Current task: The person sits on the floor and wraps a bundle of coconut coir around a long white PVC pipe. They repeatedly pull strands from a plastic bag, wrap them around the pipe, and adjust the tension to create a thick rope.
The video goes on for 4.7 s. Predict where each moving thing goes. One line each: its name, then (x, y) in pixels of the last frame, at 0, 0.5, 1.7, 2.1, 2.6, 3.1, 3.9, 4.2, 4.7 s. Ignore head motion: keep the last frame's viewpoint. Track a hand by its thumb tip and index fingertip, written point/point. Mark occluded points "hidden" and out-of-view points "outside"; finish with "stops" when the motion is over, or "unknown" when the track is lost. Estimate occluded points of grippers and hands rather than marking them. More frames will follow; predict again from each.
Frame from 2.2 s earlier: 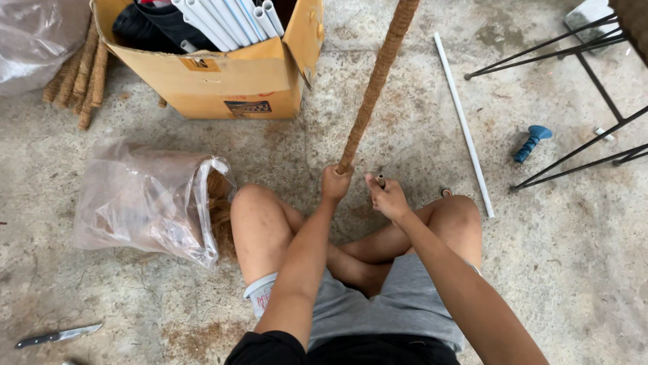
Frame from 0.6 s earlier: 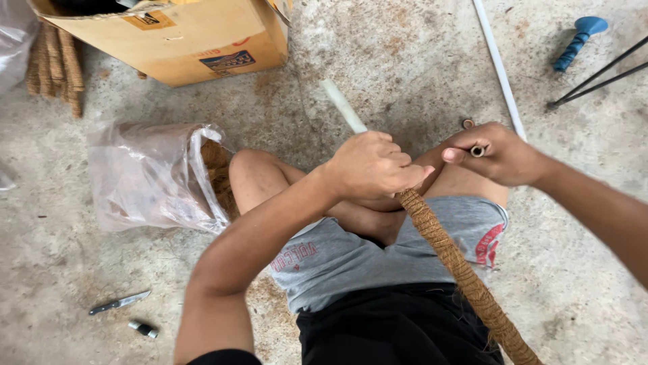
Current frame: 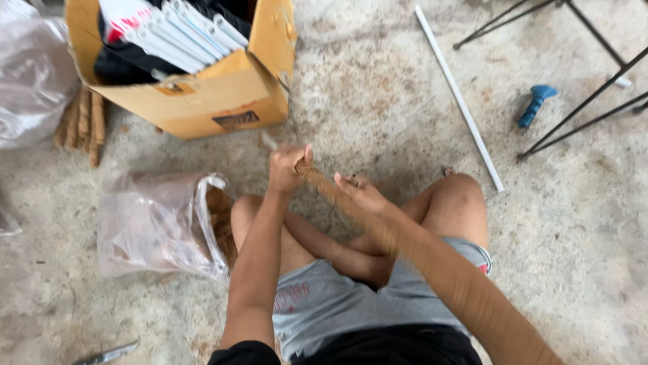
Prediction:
coir-wrapped PVC pipe: (380, 231) (337, 72) (466, 278) (432, 272) (362, 97) (339, 101) (342, 90) (448, 134) (434, 276)
small cardboard thread spool: (354, 180) (365, 171) (465, 183) (438, 203) (359, 171) (388, 160) (386, 196) (409, 188) (450, 173)
left hand: (312, 148)/(306, 161) (330, 156)/(328, 166) (404, 224)/(417, 203) (390, 203)/(383, 201) (331, 158)/(328, 164) (344, 150)/(341, 168) (352, 121)/(356, 134) (372, 149)/(375, 149) (397, 220)/(378, 221)
right hand: (335, 176)/(348, 193) (351, 165)/(360, 186) (432, 197)/(470, 199) (410, 203)/(420, 219) (342, 168)/(354, 184) (368, 151)/(372, 173) (375, 183)/(385, 193) (367, 177)/(382, 177) (423, 188)/(441, 194)

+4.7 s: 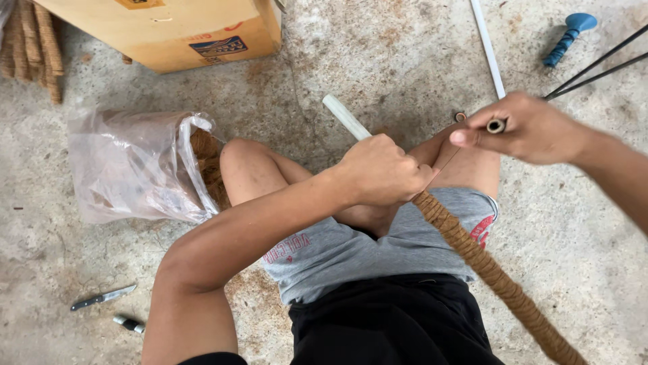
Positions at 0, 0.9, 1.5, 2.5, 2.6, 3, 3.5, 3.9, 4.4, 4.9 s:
coir-wrapped PVC pipe: (461, 241) (414, 153) outside (493, 188) (485, 213) (444, 237) (389, 210) (418, 7) outside (476, 55)
small cardboard thread spool: (496, 126) (380, 116) (413, 104) (454, 95) (473, 97) (469, 146) (378, 140) (371, 126) (425, 85) (368, 132)
left hand: (425, 177)/(402, 176) (341, 89)/(329, 99) (367, 82)/(358, 105) (429, 141)/(413, 143) (430, 156)/(413, 156) (410, 174)/(395, 169) (345, 124)/(332, 132) (343, 109)/(337, 117) (358, 55)/(355, 89) (391, 93)/(389, 92)
right hand: (460, 141)/(479, 149) (360, 111)/(366, 128) (399, 92)/(400, 119) (446, 103)/(462, 101) (453, 108)/(491, 113) (431, 148)/(450, 168) (360, 138)/(371, 156) (353, 120)/(361, 140) (399, 71)/(403, 103) (383, 132)/(389, 120)

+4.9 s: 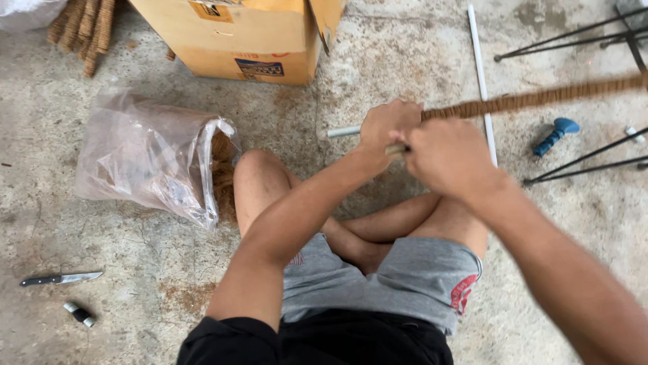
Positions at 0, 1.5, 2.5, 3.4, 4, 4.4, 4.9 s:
coir-wrapped PVC pipe: (491, 105) (400, 225) (374, 139) (371, 141) (368, 147) (367, 154) (364, 154)
small cardboard thread spool: (397, 149) (391, 158) (383, 184) (364, 180) stops
left hand: (415, 125)/(413, 124) (376, 139)/(361, 143) (358, 170)/(369, 183) (358, 182)/(357, 167) (376, 181)/(367, 175) (375, 178)/(365, 174) (373, 175)/(366, 175)
right hand: (411, 150)/(416, 142) (379, 147)/(374, 156) (374, 179)/(373, 189) (370, 179)/(366, 188) (375, 181)/(372, 187) (376, 178)/(372, 186) (372, 177)/(371, 179)

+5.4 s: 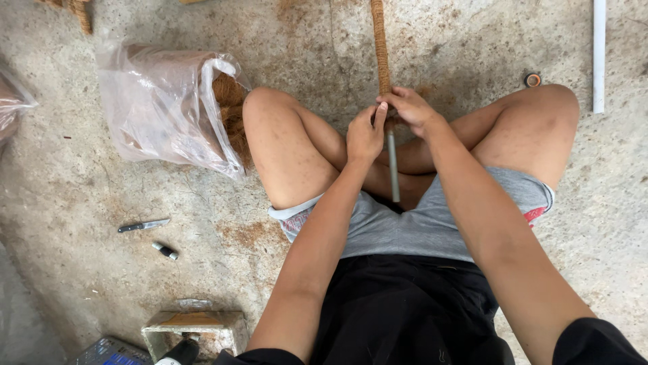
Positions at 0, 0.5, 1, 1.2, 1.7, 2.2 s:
coir-wrapped PVC pipe: (383, 71) (405, 59) (436, 48) (444, 48) (441, 53) (430, 44)
small cardboard thread spool: (375, 114) (367, 115) (357, 116) (345, 112) (294, 117) (330, 129)
left hand: (383, 104)/(381, 109) (380, 109)/(381, 122) (372, 108)/(360, 124) (357, 99)/(355, 125) (308, 97)/(311, 125) (342, 123)/(340, 129)
right hand: (381, 96)/(380, 101) (389, 84)/(389, 85) (412, 65)/(417, 67) (418, 64)/(425, 64) (412, 79)/(421, 73) (405, 70)/(411, 80)

